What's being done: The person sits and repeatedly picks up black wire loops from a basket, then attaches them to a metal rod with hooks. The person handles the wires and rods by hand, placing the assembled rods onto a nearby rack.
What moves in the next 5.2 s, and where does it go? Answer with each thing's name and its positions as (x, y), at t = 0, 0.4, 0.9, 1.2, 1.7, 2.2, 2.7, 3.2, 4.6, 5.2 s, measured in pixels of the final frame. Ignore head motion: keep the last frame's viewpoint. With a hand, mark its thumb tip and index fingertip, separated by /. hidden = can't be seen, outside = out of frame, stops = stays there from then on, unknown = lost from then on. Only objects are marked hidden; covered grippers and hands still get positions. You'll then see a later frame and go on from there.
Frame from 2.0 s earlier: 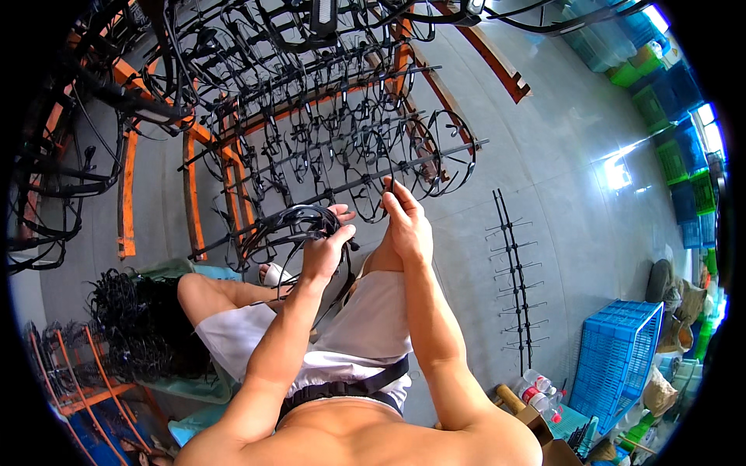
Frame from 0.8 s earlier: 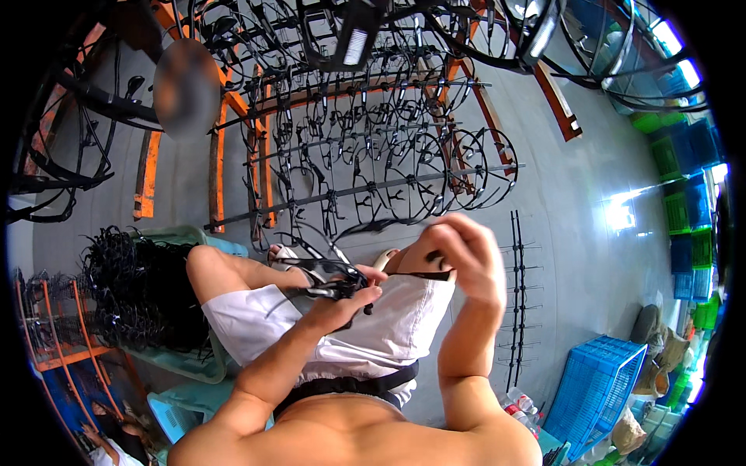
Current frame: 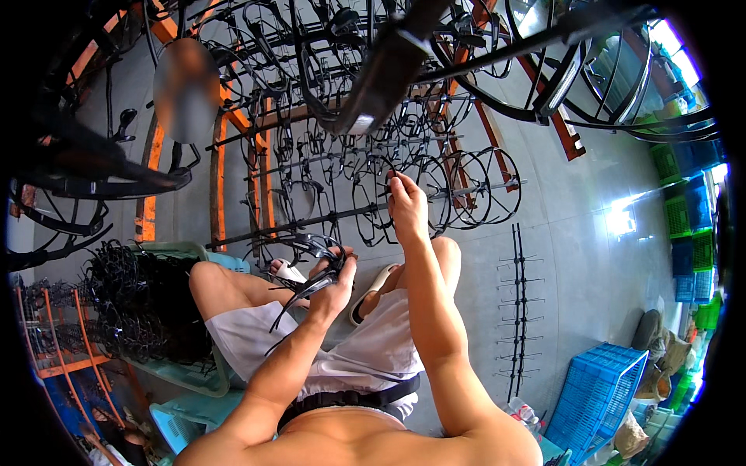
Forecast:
bunch of black loop frames: (312, 266) (309, 265) (302, 256) (303, 253) (303, 254) (304, 253) (311, 264) (318, 263) (311, 296) (313, 314)
black loop frame: (402, 192) (401, 192) (402, 204) (402, 205) (402, 206) (404, 210) (409, 201) (393, 205) (395, 216) (395, 216)
left hand: (351, 259)/(350, 253) (351, 258)/(350, 254) (346, 248)/(349, 244) (345, 244)/(348, 243) (345, 248)/(349, 247) (343, 250)/(347, 248) (351, 260)/(355, 262) (360, 260)/(364, 260) (311, 277)/(331, 261) (317, 309)/(339, 297)
right hand: (393, 178)/(387, 174) (391, 179)/(385, 174) (388, 233)/(394, 207) (387, 240)/(396, 212) (390, 237)/(397, 219) (389, 238)/(399, 215) (394, 176)/(397, 173) (391, 165)/(400, 177) (346, 293)/(338, 284) (341, 310)/(348, 306)

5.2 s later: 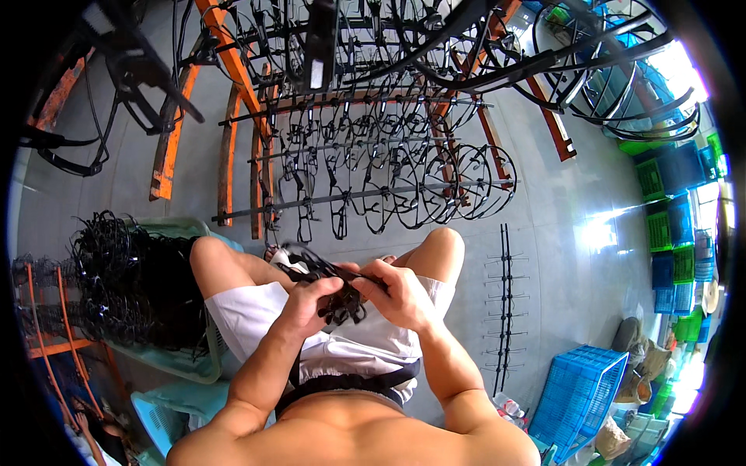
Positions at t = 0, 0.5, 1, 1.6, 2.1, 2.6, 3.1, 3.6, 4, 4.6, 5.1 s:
bunch of black loop frames: (329, 285) (267, 255) (273, 249) (269, 240) (270, 236) (269, 238) (268, 276) (291, 286) (272, 299) (248, 273) (242, 268)
black loop frame: (350, 280) (375, 177) (369, 183) (369, 195) (368, 196) (369, 194) (369, 200) stops
black loop frame: hidden hidden hidden hidden hidden hidden hidden (297, 277) (320, 258) (324, 186) (322, 192)
left hand: (335, 280)/(355, 270) (310, 245)/(303, 222) (320, 235)/(318, 231) (317, 228)/(316, 225) (317, 227)/(317, 224) (316, 227)/(316, 224) (290, 266)/(304, 256) (290, 272)/(300, 252) (279, 290)/(292, 289) (286, 244)/(283, 239) (284, 235)/(282, 228)
right hand: (358, 282)/(362, 279) (382, 165)/(379, 169) (372, 173)/(368, 177) (365, 215)/(364, 206) (362, 214)/(360, 209) (363, 209)/(360, 201) (308, 280)/(302, 272) (323, 264)/(321, 259) (355, 233)/(356, 248) (328, 167)/(328, 176) (325, 196)/(318, 193)

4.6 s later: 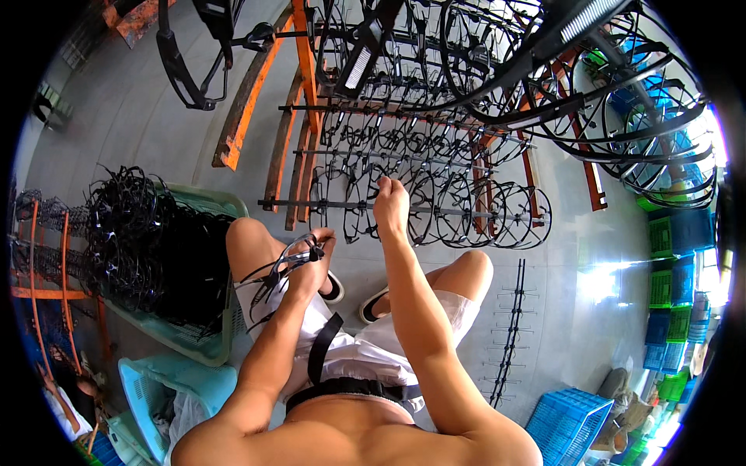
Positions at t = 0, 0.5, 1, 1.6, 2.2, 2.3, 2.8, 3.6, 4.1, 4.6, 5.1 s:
bunch of black loop frames: (286, 262) (282, 256) (279, 253) (281, 246) (271, 260) (263, 260) (271, 241) (277, 249) (278, 249) (268, 245) (240, 216)
black hooked rod loaded with loops: (411, 210) (411, 210) (411, 210) (411, 210) (411, 210) (411, 210) (411, 210) (411, 210) (411, 210) (411, 210) (397, 201)
black loop frame: (382, 192) (383, 198) (382, 202) (382, 201) (381, 211) (381, 211) (381, 211) (381, 211) (381, 211) (381, 211) hidden
black loop frame: hidden hidden hidden hidden (304, 261) (338, 250) (343, 187) (348, 202) (348, 203) (350, 209) hidden
left hand: (332, 240)/(329, 235) (333, 231)/(331, 224) (334, 231)/(331, 223) (333, 227)/(331, 220) (288, 233)/(301, 230) (282, 232)/(289, 227) (332, 227)/(331, 222) (331, 225)/(329, 222) (330, 224)/(328, 222) (320, 227)/(320, 223) (264, 205)/(267, 194)
right hand: (387, 175)/(383, 183) (381, 202)/(373, 197) (374, 226)/(380, 212) (381, 215)/(382, 201) (320, 256)/(317, 256) (359, 230)/(352, 237) (349, 171)/(348, 173) (348, 217)/(343, 208) (348, 219)/(341, 207) (381, 271)/(375, 252) (519, 228)/(524, 208)

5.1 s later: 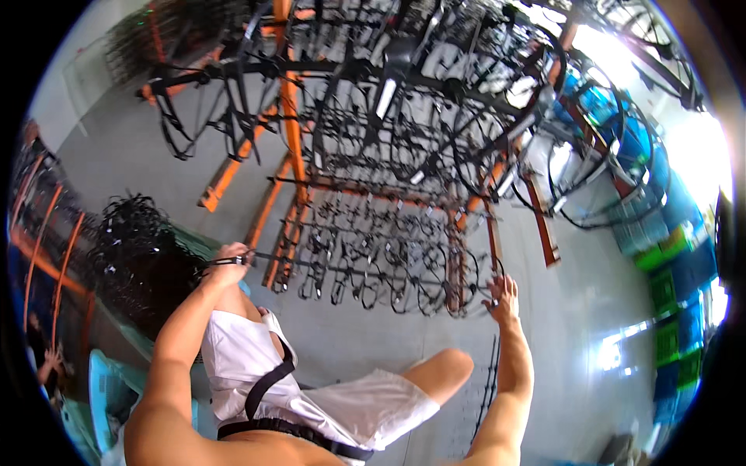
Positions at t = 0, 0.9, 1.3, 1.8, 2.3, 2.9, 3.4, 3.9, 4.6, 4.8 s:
bunch of black loop frames: (227, 261) (188, 289) (214, 295) (265, 333) (290, 313) (323, 303) (327, 325) (299, 315) (278, 298) (284, 295)
black hooked rod loaded with loops: (367, 274) (364, 318) (375, 317) (385, 299) (383, 292) (373, 295) stops
black metal rod with hooks: (492, 390) (492, 390) (492, 390) (492, 390) (492, 390) (494, 422) (481, 410) (498, 411) (521, 404) (523, 409)
black metal rod with hooks: (486, 393) (486, 393) (486, 393) (486, 393) (486, 393) (486, 393) (486, 393) (498, 414) (504, 407) (506, 414)
left hand: (248, 257)/(252, 249) (216, 265)/(215, 253) (248, 283)/(244, 272) (297, 341)/(299, 330) (316, 330)/(318, 318) (336, 327)/(335, 320) (351, 341)/(355, 329) (337, 335)/(341, 328) (319, 320)/(322, 314) (326, 319)/(329, 312)
right hand: (491, 303)/(495, 283) (464, 335)/(468, 341) (456, 339)/(456, 338) (445, 304)/(446, 304) (443, 297)/(443, 297) outside outside outside outside (496, 464)/outside

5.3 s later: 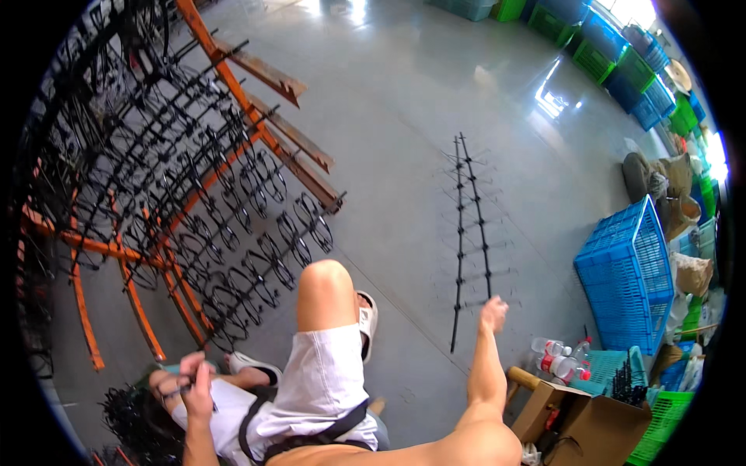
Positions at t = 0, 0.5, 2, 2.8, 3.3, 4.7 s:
bunch of black loop frames: (175, 390) (173, 386) (145, 372) (143, 378) (149, 370) (167, 404)
black metal rod with hooks: (481, 221) (507, 220) (190, 309) (203, 294) (220, 283) (201, 295)
black metal rod with hooks: (460, 242) (302, 350) stops
left hand: (206, 361)/(205, 353) (203, 362)/(204, 356) (154, 355)/(160, 359) (161, 350)/(166, 360) (162, 353)/(170, 361) (151, 395)/(164, 387)
right hand: (498, 291)/(495, 300) (501, 271)/(502, 279) (318, 162)/(335, 166) (307, 170)/(316, 171) (310, 174)/(318, 172) (183, 403)/(185, 397)

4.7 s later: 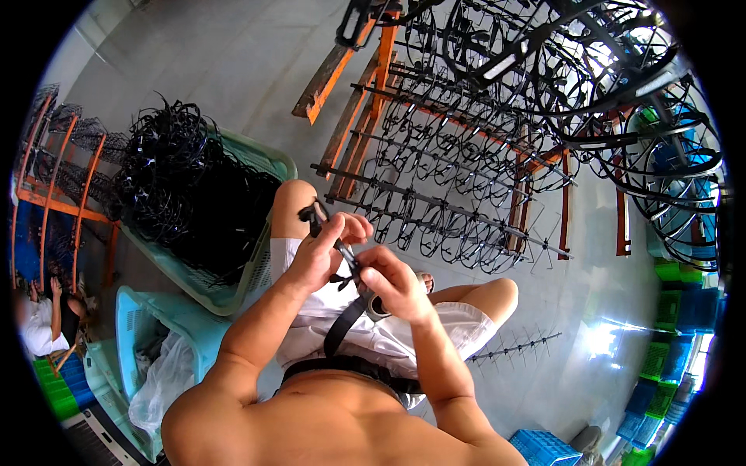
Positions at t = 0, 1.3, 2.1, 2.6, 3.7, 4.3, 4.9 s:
bunch of black loop frames: (336, 242) (281, 220) (314, 251) (316, 253) (316, 249) (315, 216) (311, 228)
black loop frame: (350, 259) (413, 142) (370, 179) (368, 179) (368, 179) (365, 187) (371, 184)
left hand: (341, 220)/(366, 233) (314, 188)/(311, 176) (354, 221)/(356, 215) (350, 222)/(354, 216) (353, 211)/(353, 203) (363, 213)/(352, 216) (305, 192)/(343, 187)
right hand: (363, 267)/(360, 258) (427, 154)/(417, 155) (373, 159)/(371, 166) (371, 163)/(370, 171) (372, 164)/(370, 170) (372, 167)/(368, 172) (348, 250)/(334, 242)

